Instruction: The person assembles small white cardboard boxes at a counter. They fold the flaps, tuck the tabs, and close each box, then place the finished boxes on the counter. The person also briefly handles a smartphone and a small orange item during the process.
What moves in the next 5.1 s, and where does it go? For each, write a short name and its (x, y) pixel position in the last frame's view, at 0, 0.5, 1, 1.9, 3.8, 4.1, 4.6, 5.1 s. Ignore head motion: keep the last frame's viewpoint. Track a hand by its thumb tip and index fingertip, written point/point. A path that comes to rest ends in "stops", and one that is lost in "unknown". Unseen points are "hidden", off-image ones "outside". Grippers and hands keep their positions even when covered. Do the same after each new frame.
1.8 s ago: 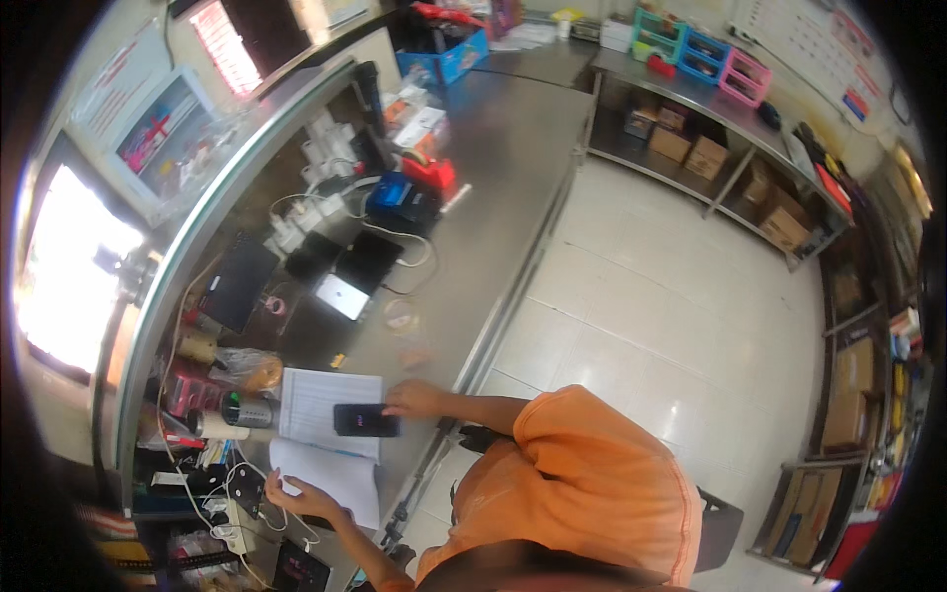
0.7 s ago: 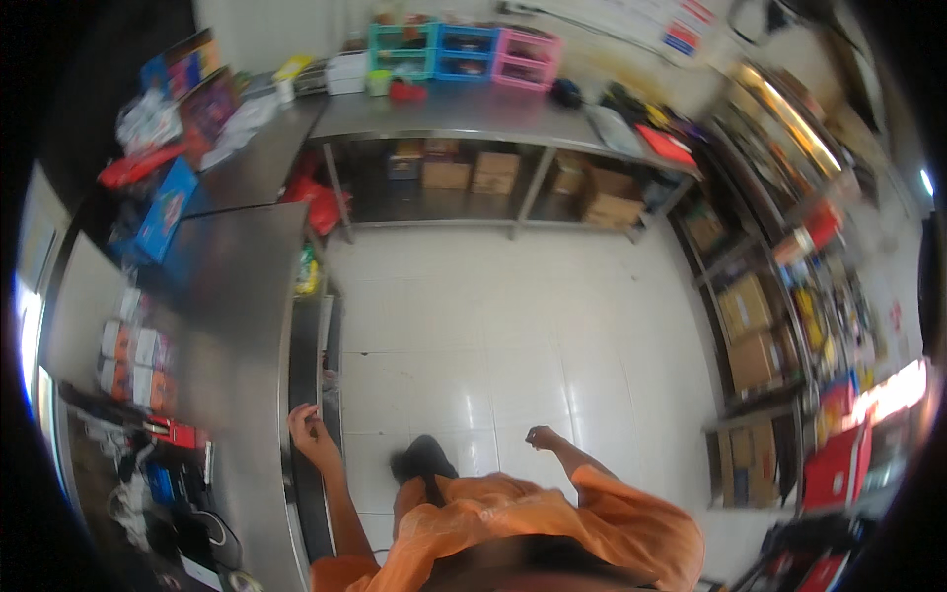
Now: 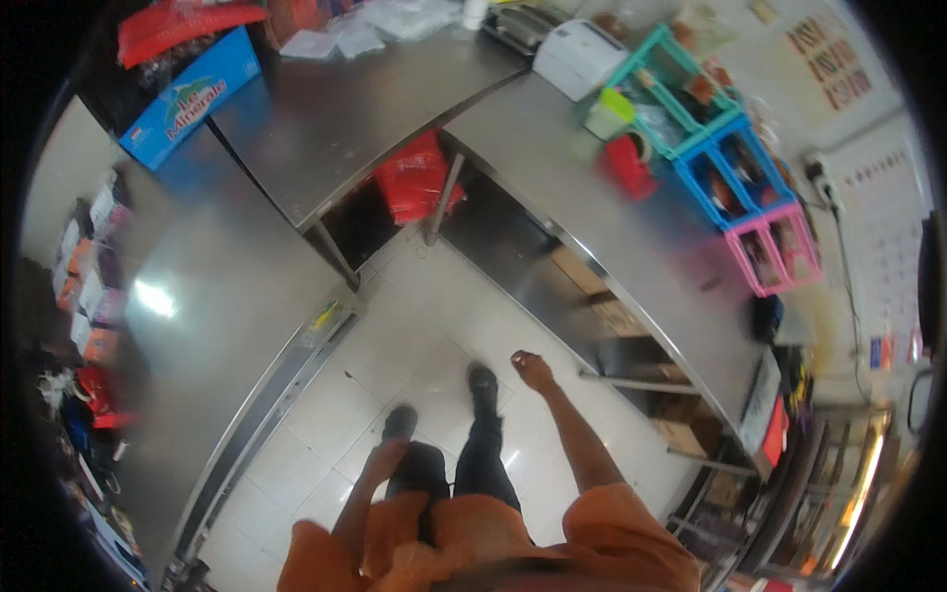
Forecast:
stack of flat white box blanks: hidden (584, 196) (578, 191) (579, 192) (567, 204) (569, 246) (417, 545) (252, 527)
left hand: (404, 452)/(404, 445) (503, 521)/(506, 521) (516, 506)/(519, 506) (515, 512)/(517, 512) (516, 519)/(515, 518) (495, 514)/(493, 511) (386, 549)/(375, 545) (270, 541)/(268, 531)
right hand: (513, 362)/(513, 361) (579, 223)/(592, 218) (573, 218)/(584, 210) (582, 221)/(590, 207) (574, 231)/(577, 211) (578, 267)/(576, 243) (442, 508)/(430, 496) (247, 454)/(233, 431)

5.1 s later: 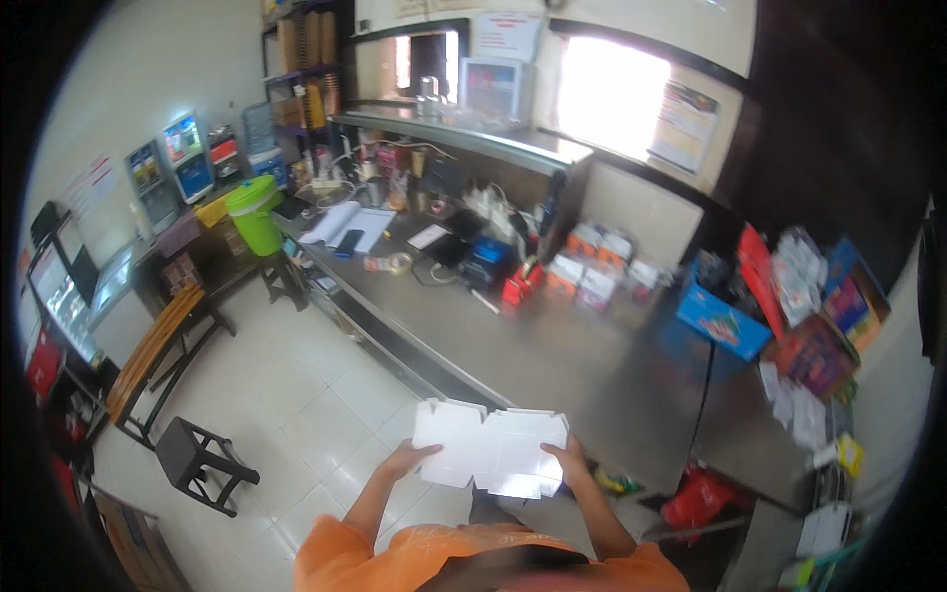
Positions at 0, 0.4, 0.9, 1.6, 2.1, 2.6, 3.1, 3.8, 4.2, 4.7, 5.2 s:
stack of flat white box blanks: (490, 448) (499, 362) (497, 360) (496, 352) (497, 351) (497, 314) stops
white box with orange and green print: hidden hidden hidden hidden (500, 363) (495, 333) (491, 347) (487, 364) (488, 358) stops
left hand: (440, 447)/(436, 443) (458, 359)/(439, 341) (454, 359)/(446, 346) (452, 353)/(450, 344) (452, 353)/(449, 347) (450, 324)/(453, 318) (456, 338)/(456, 332) (466, 354)/(464, 353) (467, 350)/(466, 349) (472, 355)/(467, 353) (464, 335)/(461, 347)
right hand: (539, 447)/(548, 433) (538, 375)/(565, 366) (546, 396)/(558, 394) (539, 386)/(559, 386) (543, 378)/(562, 377) (539, 355)/(548, 353) (531, 360)/(541, 360) (524, 368)/(550, 360) (526, 358)/(552, 354) (500, 341)/(506, 344) (511, 346)/(512, 350)

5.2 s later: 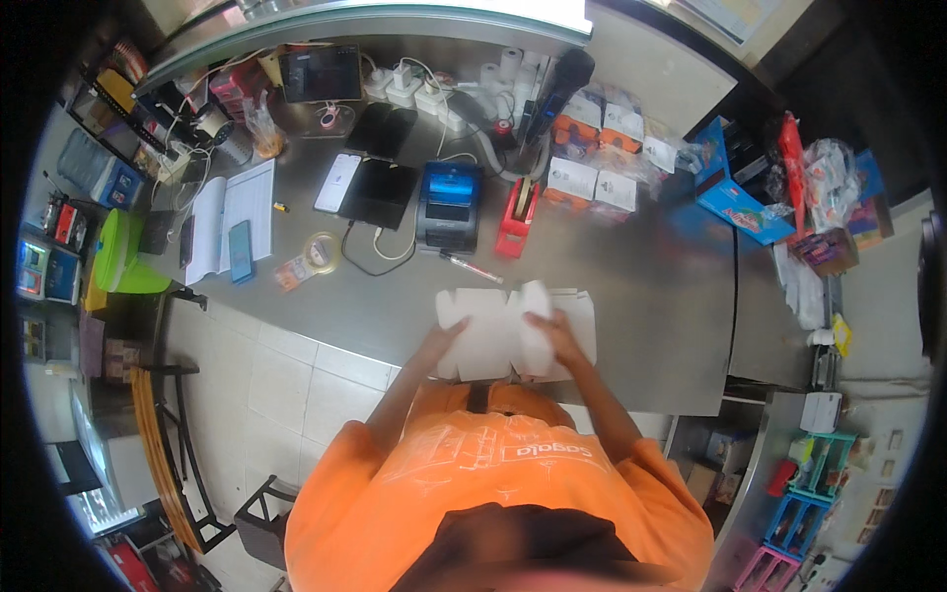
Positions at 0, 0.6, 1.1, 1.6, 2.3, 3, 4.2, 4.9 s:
white box with orange and green print: (496, 332) (494, 332) (498, 330) (497, 327) (496, 325) (535, 344) (534, 353) (531, 356)
left hand: (463, 320)/(458, 321) (435, 295)/(430, 296) (439, 293)/(432, 285) (444, 290)/(433, 284) (474, 340)/(467, 321) (475, 324)/(475, 317) (477, 327)/(477, 331) (473, 330)/(473, 333)
right hand: (532, 318)/(529, 312) (540, 344)/(541, 340) (543, 342)/(544, 337) (542, 343)/(543, 335) (518, 386)/(517, 372) (547, 320)/(555, 283) (542, 328)/(541, 316) (566, 327)/(562, 318)

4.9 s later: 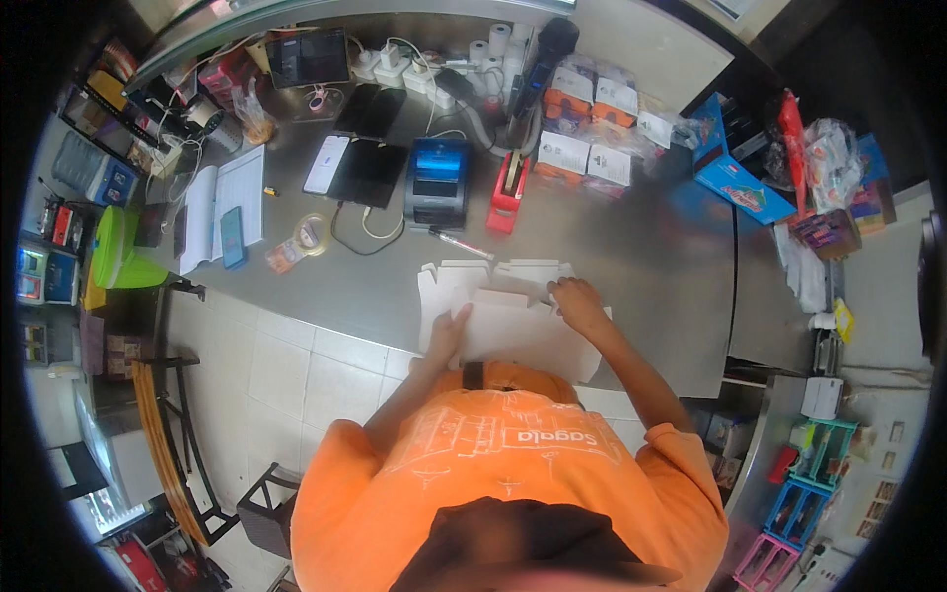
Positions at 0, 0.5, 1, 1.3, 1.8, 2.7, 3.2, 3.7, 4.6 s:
white box with orange and green print: (525, 334) (516, 331) (511, 325) (507, 329) (498, 325) (504, 303) (514, 299) stops
left hand: (466, 309)/(466, 311) (464, 304)/(465, 312) (446, 304)/(448, 307) (447, 305)/(451, 312) (433, 291)/(446, 277) (457, 298)/(451, 288) (463, 302)/(454, 297) (457, 304)/(455, 307) (455, 301)/(454, 304)
right hand: (560, 305)/(556, 295) (544, 334)/(546, 324) (577, 307)/(577, 289) (573, 319)/(578, 310) (570, 328)/(573, 320) (558, 304)/(577, 288) (489, 342)/(486, 330) (491, 323)/(489, 314) (518, 330)/(520, 323)

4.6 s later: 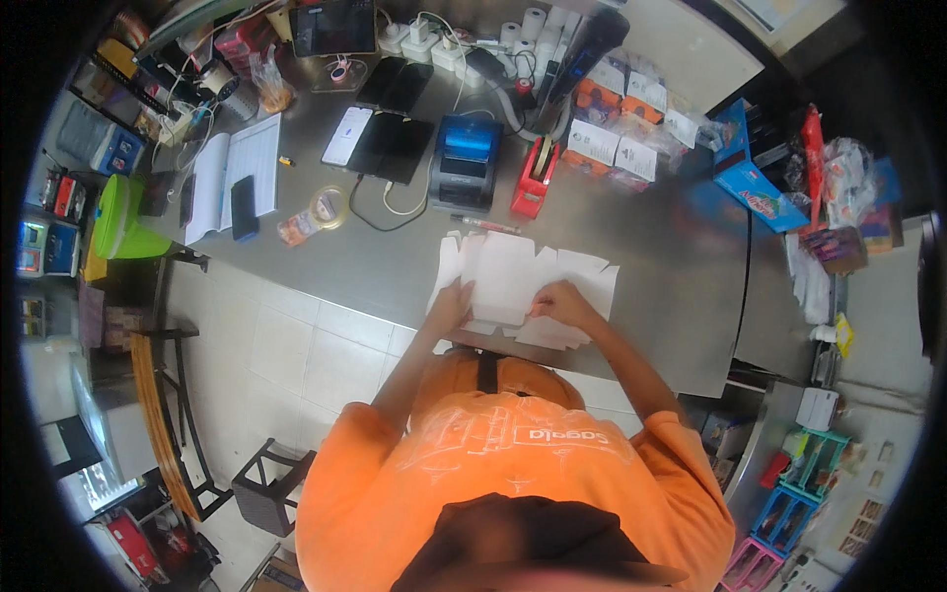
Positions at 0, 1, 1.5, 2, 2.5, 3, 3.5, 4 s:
white box with orange and green print: (533, 286) (525, 286) (523, 280) (535, 274) (532, 283) (524, 282) (538, 284) (574, 278)
left hand: (473, 283)/(472, 286) (452, 317)/(468, 300) (471, 295)/(463, 294) (470, 273)/(468, 276) (465, 300)/(459, 295) (459, 285)/(456, 264) (476, 257)/(476, 241) (546, 267)/(541, 242)
right hand: (535, 316)/(537, 310) (573, 323)/(575, 310) (571, 323)/(573, 311) (589, 341)/(596, 320) (592, 325)/(589, 320) (510, 249)/(513, 231) (522, 243)/(516, 239) (575, 245)/(575, 239)

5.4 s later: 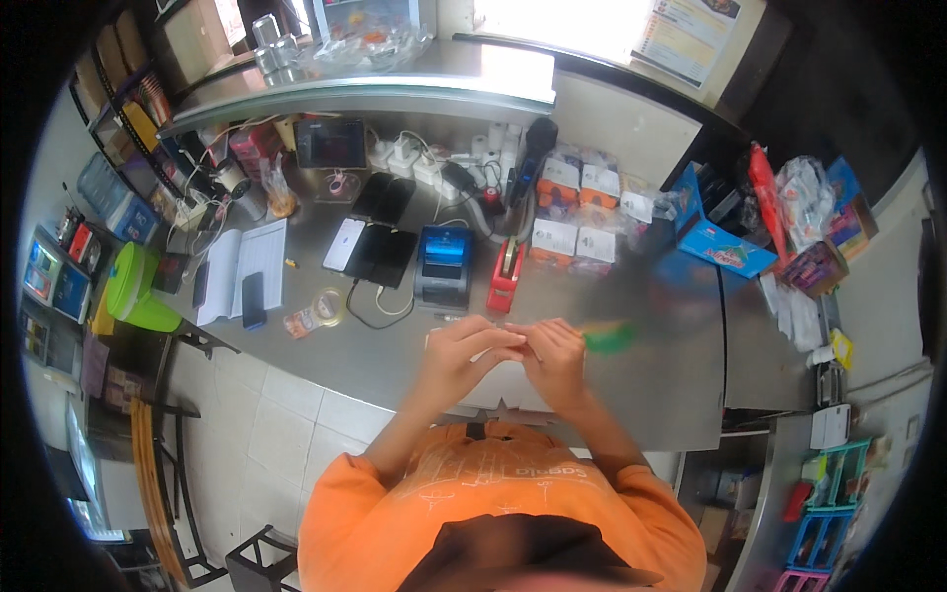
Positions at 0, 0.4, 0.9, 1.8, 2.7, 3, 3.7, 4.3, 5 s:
white box with orange and green print: (530, 336) (503, 329) (531, 303) (556, 322) (509, 308) (438, 311) (452, 324) (439, 378) (464, 373)
left hand: (503, 351)/(506, 345) (480, 298)/(460, 279) (502, 325)/(511, 312) (513, 341)/(502, 327) (469, 294)/(482, 284) (356, 282)/(381, 288) (509, 324)/(484, 291) (485, 347)/(488, 314) (481, 339)/(481, 317)
right hand: (514, 343)/(513, 328) (551, 316)/(555, 297) (545, 303)/(554, 299) (525, 337)/(526, 324) (485, 339)/(495, 335) (501, 349)/(526, 312) (556, 308)/(555, 290) (520, 337)/(523, 329) (521, 320)/(520, 286)

